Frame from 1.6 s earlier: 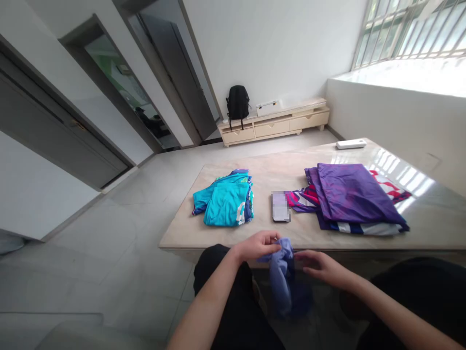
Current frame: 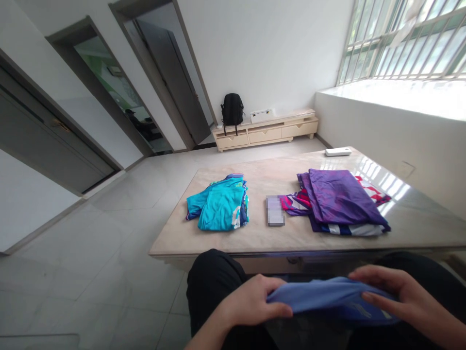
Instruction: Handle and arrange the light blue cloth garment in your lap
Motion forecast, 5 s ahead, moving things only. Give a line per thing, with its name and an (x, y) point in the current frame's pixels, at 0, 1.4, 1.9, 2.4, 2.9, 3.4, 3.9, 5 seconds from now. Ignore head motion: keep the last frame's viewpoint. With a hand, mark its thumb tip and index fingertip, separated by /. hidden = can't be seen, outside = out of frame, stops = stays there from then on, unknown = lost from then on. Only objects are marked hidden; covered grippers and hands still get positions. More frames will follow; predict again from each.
light blue cloth garment: (328, 299) (339, 344) (327, 302) (326, 296) (312, 287) (316, 289) (323, 284) (322, 290)
left hand: (293, 312)/(291, 303) outside (284, 317)/(283, 321) (268, 282)/(272, 282) (253, 275)/(258, 275) (270, 267)/(273, 265) (269, 255)/(274, 254) (267, 265)/(270, 267)

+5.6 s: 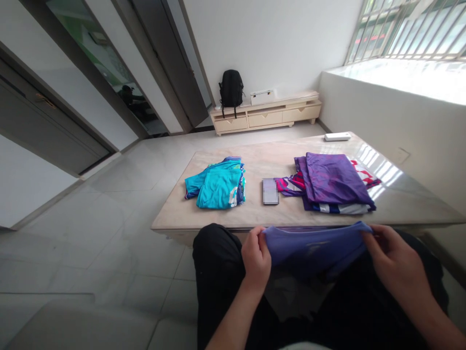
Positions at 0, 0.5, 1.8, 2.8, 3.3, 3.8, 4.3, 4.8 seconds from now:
light blue cloth garment: (315, 249) (310, 258) (324, 290) (323, 309) (318, 306) (323, 297) (320, 285) (316, 282)
left hand: (262, 234)/(266, 231) (262, 236)/(261, 239) (260, 233)/(265, 243) (313, 265)/(314, 267) (311, 261)/(306, 249) (316, 267)/(318, 264) (323, 269)/(325, 258) (325, 269)/(313, 258)
right hand: (361, 232)/(362, 233) (353, 242)/(347, 238) unknown

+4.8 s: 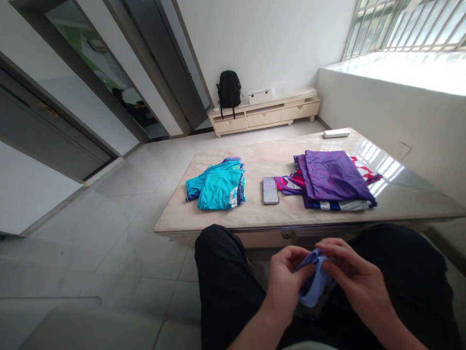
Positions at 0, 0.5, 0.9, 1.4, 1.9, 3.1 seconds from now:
light blue cloth garment: (315, 279) (314, 280) (311, 276) (311, 279) (310, 278) (313, 264)
left hand: (324, 266)/(313, 256) (316, 261)/(309, 255) (315, 258)/(309, 251) (314, 258)/(314, 260) (320, 261)/(316, 260) (302, 265)/(301, 256)
right hand: (323, 262)/(319, 250) (328, 258)/(324, 255) (320, 262)/(319, 259) (317, 262)/(315, 256) (317, 263)/(318, 263) (331, 245)/(329, 240)

